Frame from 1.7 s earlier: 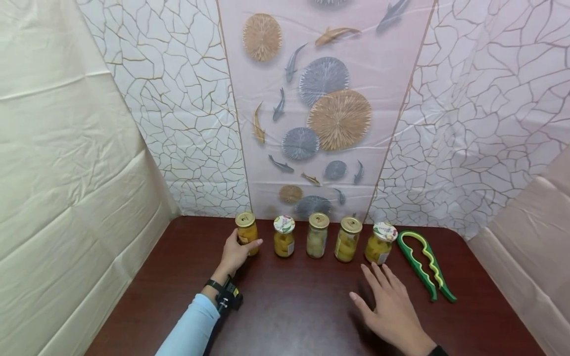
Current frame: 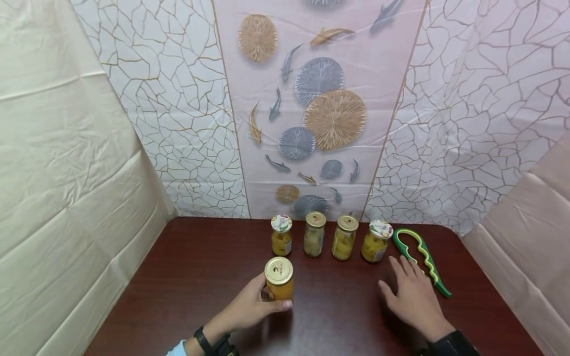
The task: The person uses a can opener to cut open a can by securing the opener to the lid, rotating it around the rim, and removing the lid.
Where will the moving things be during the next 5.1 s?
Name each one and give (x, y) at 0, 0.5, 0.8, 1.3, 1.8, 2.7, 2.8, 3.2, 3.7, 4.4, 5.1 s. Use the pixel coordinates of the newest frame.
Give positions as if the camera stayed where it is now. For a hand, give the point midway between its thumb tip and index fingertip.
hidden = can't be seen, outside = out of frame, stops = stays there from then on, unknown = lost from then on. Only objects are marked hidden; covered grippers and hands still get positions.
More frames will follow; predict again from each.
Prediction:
tall glass jar of orange fruit: (281, 287) (280, 292) (280, 291) (276, 292) (280, 293) (301, 292) (304, 293) (306, 296) (306, 301) (303, 304) (307, 308)
gold metal jar lid: (279, 270) (279, 275) (279, 273) (275, 275) (279, 276) (303, 275) (305, 278) (312, 277) (313, 280) (313, 283) (314, 286)
green and yellow jar opener: (419, 258) (417, 253) (415, 251) (413, 249) (434, 229) (330, 261) (323, 263) (314, 274) (314, 281) (314, 284) (316, 287)
left hand: (295, 285) (295, 288) (294, 287) (291, 288) (294, 287) (315, 281) (318, 283) (322, 286) (326, 288) (323, 290) (320, 297)
right hand: (389, 268) (416, 265) (414, 265) (415, 260) (434, 236) (341, 277) (334, 281) (325, 288) (326, 292) (319, 283) (330, 279)

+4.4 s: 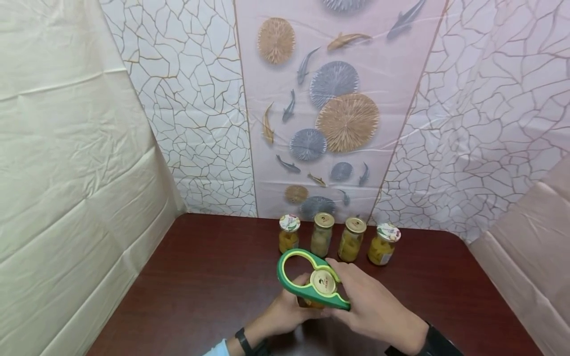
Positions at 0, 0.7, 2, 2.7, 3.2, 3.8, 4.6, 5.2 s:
tall glass jar of orange fruit: (313, 303) (315, 307) (304, 293) (290, 278) (261, 259) (254, 254) (249, 233) (249, 232)
gold metal jar lid: (324, 282) (324, 285) (337, 270) (349, 276) (349, 278) (351, 278) (346, 280) (351, 281)
green and yellow jar opener: (326, 283) (326, 286) (339, 270) (349, 276) (350, 278) (351, 278) (348, 280) (352, 281)
left hand: (332, 290) (329, 296) (316, 289) (300, 273) (271, 252) (263, 248) (260, 229) (259, 234)
right hand: (329, 282) (339, 279) (350, 266) (361, 273) (362, 274) (363, 274) (358, 276) (363, 278)

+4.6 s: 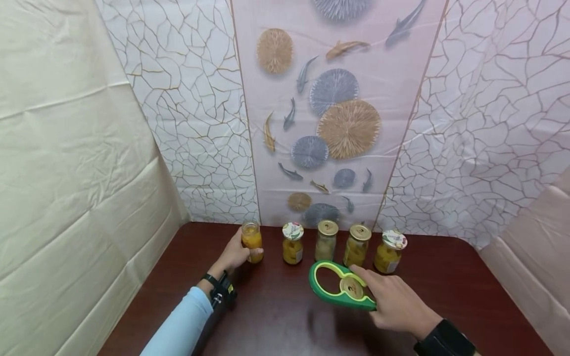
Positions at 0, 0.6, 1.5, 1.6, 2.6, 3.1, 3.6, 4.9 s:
gold metal jar lid: (351, 289) (355, 290) (358, 289) (357, 289) (339, 296) (340, 295) (330, 291) (247, 297)
green and yellow jar opener: (353, 289) (357, 290) (359, 289) (358, 289) (339, 296) (341, 295) (344, 293) (363, 293)
left hand: (263, 236) (263, 241) (274, 287) (277, 286) (346, 289) (348, 288) (336, 288) (259, 298)
right hand: (363, 285) (368, 287) (370, 286) (370, 285) (348, 290) (348, 289) (351, 288) (373, 291)

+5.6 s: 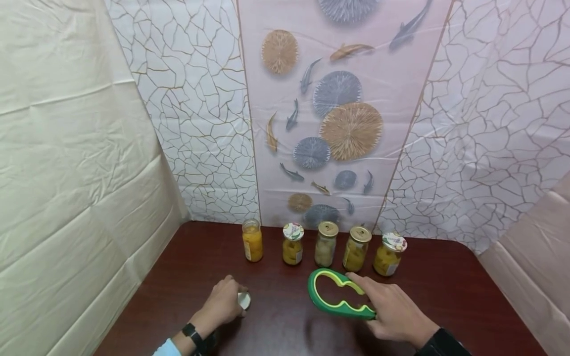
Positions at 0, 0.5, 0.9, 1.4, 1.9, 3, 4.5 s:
gold metal jar lid: (243, 301) (247, 292) (251, 277) (250, 271) (250, 271) stops
green and yellow jar opener: (352, 297) (355, 295) (358, 294) (360, 296) (359, 293) (363, 284) (353, 273)
left hand: (254, 302) (257, 293) (260, 281) (258, 272) (259, 271) (268, 282) (304, 245)
right hand: (360, 292) (364, 291) (367, 291) (369, 292) (371, 290) (387, 297) (376, 280)

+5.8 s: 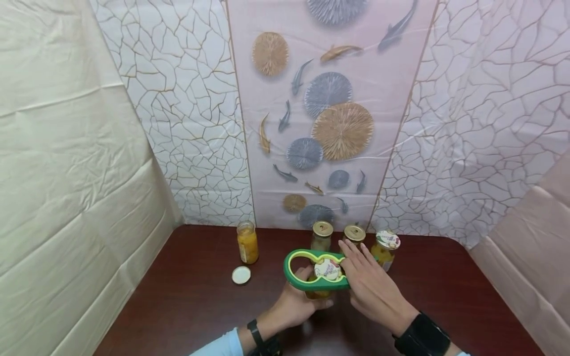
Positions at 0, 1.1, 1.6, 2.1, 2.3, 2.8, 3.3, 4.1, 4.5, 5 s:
green and yellow jar opener: (329, 271) (331, 282) (332, 291) (332, 291) (337, 288) (351, 289) (348, 291) (354, 294) stops
short glass jar of yellow fruit: (319, 292) (323, 298) (325, 307) (325, 308) (322, 303) (301, 307) (293, 294) (287, 282) (287, 282) (289, 275)
white floral jar lid: (328, 270) (330, 281) (332, 290) (332, 290) (336, 288) (350, 288) (348, 290) (353, 293) stops
left hand: (336, 281) (338, 292) (338, 302) (337, 303) (335, 302) (312, 306) (306, 294) (299, 283) (299, 284) (299, 276)
right hand: (354, 273) (354, 282) (355, 288) (355, 289) (358, 289) (371, 289) (368, 291) (376, 294) stops

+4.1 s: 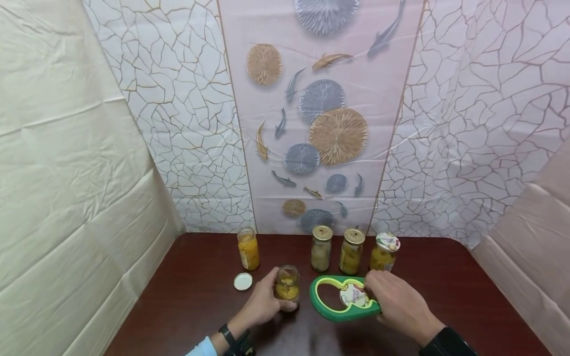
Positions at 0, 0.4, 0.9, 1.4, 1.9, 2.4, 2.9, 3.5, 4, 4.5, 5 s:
green and yellow jar opener: (354, 297) (353, 298) (352, 298) (352, 302) (356, 308) (352, 305) (352, 306) (353, 306) (341, 304) (335, 303) (334, 300)
short glass jar of yellow fruit: (287, 286) (287, 286) (289, 279) (292, 263) (291, 252) stops
white floral jar lid: (353, 296) (352, 297) (351, 297) (351, 301) (355, 307) (352, 304) (351, 305) (353, 305) (340, 303) (335, 301) (334, 299)
left hand: (299, 287) (299, 288) (300, 280) (302, 266) (300, 252) (301, 253) (296, 258) (307, 290) (334, 296) (339, 289) (339, 286)
right hand: (376, 296) (373, 297) (374, 297) (373, 301) (377, 308) (372, 305) (372, 304) (373, 304) (359, 301) (349, 299) (350, 298)

